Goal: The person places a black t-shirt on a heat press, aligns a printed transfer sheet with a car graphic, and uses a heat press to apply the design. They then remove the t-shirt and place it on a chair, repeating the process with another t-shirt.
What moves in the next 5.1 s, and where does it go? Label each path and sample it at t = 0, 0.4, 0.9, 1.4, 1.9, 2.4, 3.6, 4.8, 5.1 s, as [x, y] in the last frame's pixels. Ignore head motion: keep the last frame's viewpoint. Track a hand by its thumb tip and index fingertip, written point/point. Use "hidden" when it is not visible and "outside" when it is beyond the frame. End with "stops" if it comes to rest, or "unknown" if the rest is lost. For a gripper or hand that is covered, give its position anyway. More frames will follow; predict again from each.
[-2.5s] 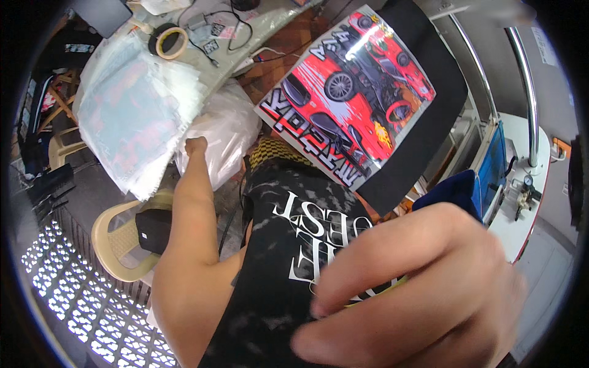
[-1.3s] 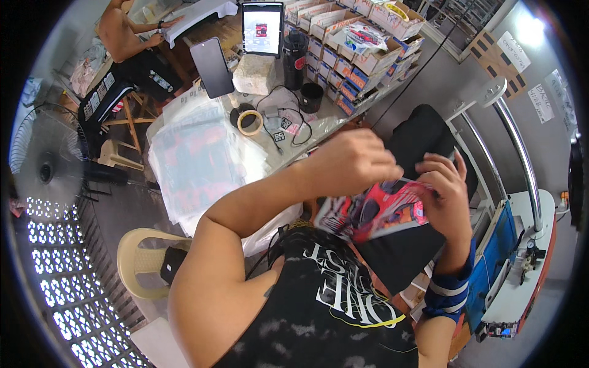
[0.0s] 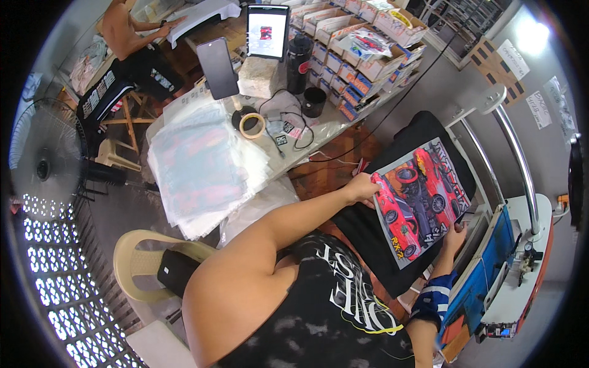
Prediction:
right hand: [450, 222]/[463, 220] [436, 244]/[441, 243] [424, 244]/[435, 242] stops

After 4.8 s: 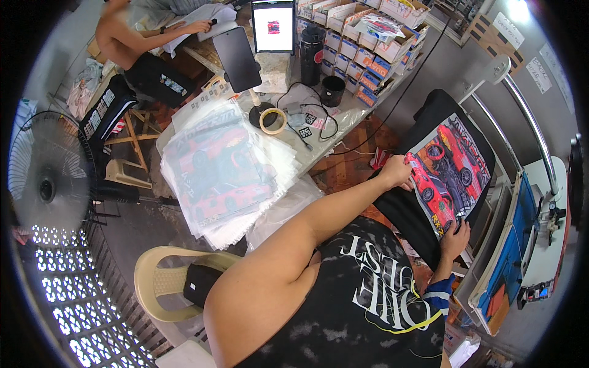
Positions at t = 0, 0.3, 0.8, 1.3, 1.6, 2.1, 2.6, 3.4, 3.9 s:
left hand: [412, 165]/[414, 167] [411, 165]/[414, 168] [410, 164]/[414, 168] [397, 159]/[395, 151] [401, 185]/[410, 171] [407, 177]/[415, 166] [408, 176]/[415, 165] [409, 176]/[415, 165] [413, 178]/[418, 166]
right hand: [455, 222]/[465, 219] [455, 221]/[465, 218] [455, 221]/[464, 218] [451, 226]/[462, 224] [443, 228]/[455, 222] [450, 223]/[460, 216] [451, 224]/[461, 218] stops

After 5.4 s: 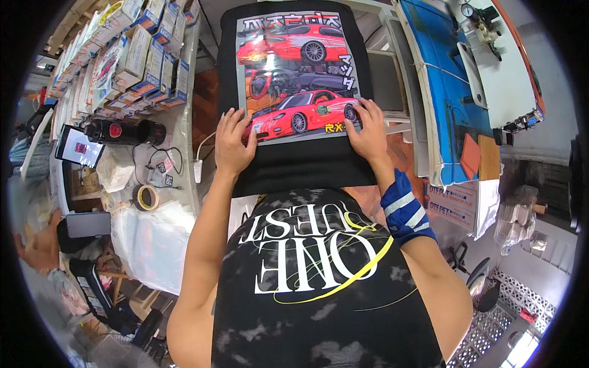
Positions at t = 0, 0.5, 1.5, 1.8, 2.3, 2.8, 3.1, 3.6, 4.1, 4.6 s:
left hand: [253, 132]/[249, 117] [215, 117]/[222, 118] [215, 142]/[215, 118] [217, 142]/[217, 118] [226, 91]/[235, 93] [212, 43]/[220, 43] [204, 47]/[208, 43] [201, 43]/[209, 38] stops
right hand: [349, 121]/[356, 105] [375, 106]/[369, 110] [385, 114]/[388, 101] [387, 116]/[391, 103] [373, 88]/[365, 94] [369, 33]/[361, 33] [377, 37]/[378, 35] [382, 34]/[378, 33] [380, 33]/[375, 31] [379, 30]/[373, 28]

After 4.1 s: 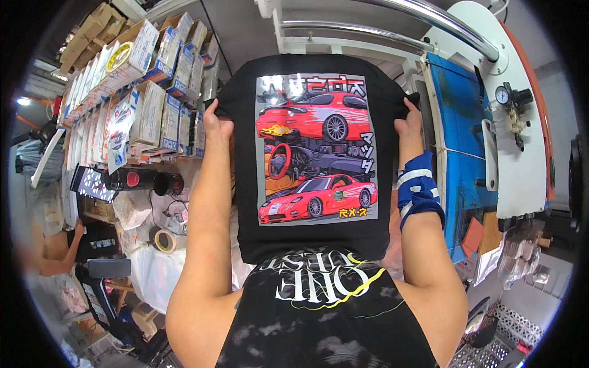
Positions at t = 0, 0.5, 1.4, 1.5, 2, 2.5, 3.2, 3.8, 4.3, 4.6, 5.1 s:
left hand: [217, 97]/[225, 91] [216, 98]/[225, 92] [238, 97]/[237, 92] [240, 97]/[239, 92] [240, 178]/[241, 170] [269, 204]/[266, 192] [269, 205]/[266, 193] [269, 208]/[266, 194] [267, 214]/[265, 200] stops
right hand: [403, 97]/[398, 93] [402, 94]/[396, 90] [368, 94]/[373, 84] [371, 89]/[372, 81] [378, 168]/[383, 163] [358, 207]/[368, 193] unknown

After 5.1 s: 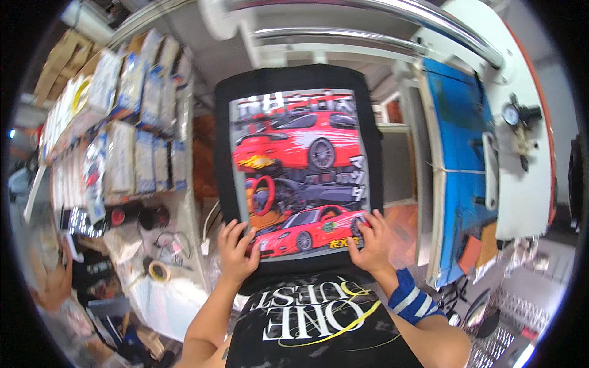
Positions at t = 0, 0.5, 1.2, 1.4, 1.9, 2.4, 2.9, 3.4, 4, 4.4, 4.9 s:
red car graphic transfer sheet: [300, 172] [300, 170] [301, 171] [301, 171] [301, 171] [301, 171] [301, 171] [303, 170] [302, 167] [301, 168] [262, 167]
black t-shirt: [300, 179] [300, 179] [301, 174] [302, 177] [299, 178] [303, 182] [304, 192] [306, 204] stops
heat press head with blue platen: [497, 168] [497, 168] [497, 168] [497, 168] [497, 168] [497, 168] [497, 168] [497, 168] [493, 151] [481, 156] [404, 196]
left hand: [257, 245]/[254, 232] [259, 243]/[255, 232] [220, 109]/[230, 113] [211, 109]/[215, 110] [202, 109]/[204, 107] [228, 222]/[229, 218] [223, 237]/[221, 225] [255, 258]/[253, 249] [256, 256]/[254, 246] [256, 256]/[255, 247] [241, 245]/[239, 238]
right hand: [351, 239]/[359, 223] [353, 237]/[361, 222] [367, 97]/[358, 102] [376, 95]/[372, 97] [378, 96]/[376, 96] [377, 203]/[376, 202] [391, 205]/[393, 196] [491, 231]/[498, 228] [505, 206]/[504, 199] [493, 216]/[494, 209] [397, 276]/[470, 279]

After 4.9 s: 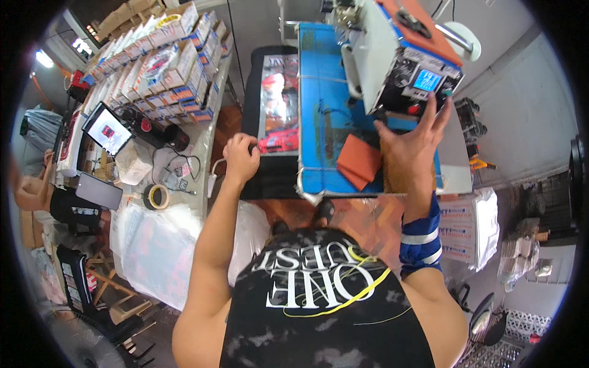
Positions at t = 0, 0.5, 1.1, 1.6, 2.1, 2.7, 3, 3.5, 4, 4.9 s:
heat press head with blue platen: [377, 87] [309, 79] [312, 96] [316, 94] [315, 98] [312, 92] stops
left hand: [253, 151]/[253, 144] [232, 237]/[231, 232] [287, 250]/[284, 250] [310, 274]/[307, 269] [317, 280]/[314, 273] [323, 301]/[318, 284] [304, 280]/[307, 273] [298, 268]/[303, 266] [294, 263]/[301, 263] [280, 258]/[286, 260]
right hand: [382, 124]/[431, 94] [305, 118]/[344, 69] [329, 127]/[334, 103] [298, 122]/[307, 105] [294, 121]/[305, 108] [288, 119]/[307, 115] [291, 117]/[309, 113] [291, 117]/[308, 109] [290, 117]/[310, 114] [296, 118]/[317, 117]

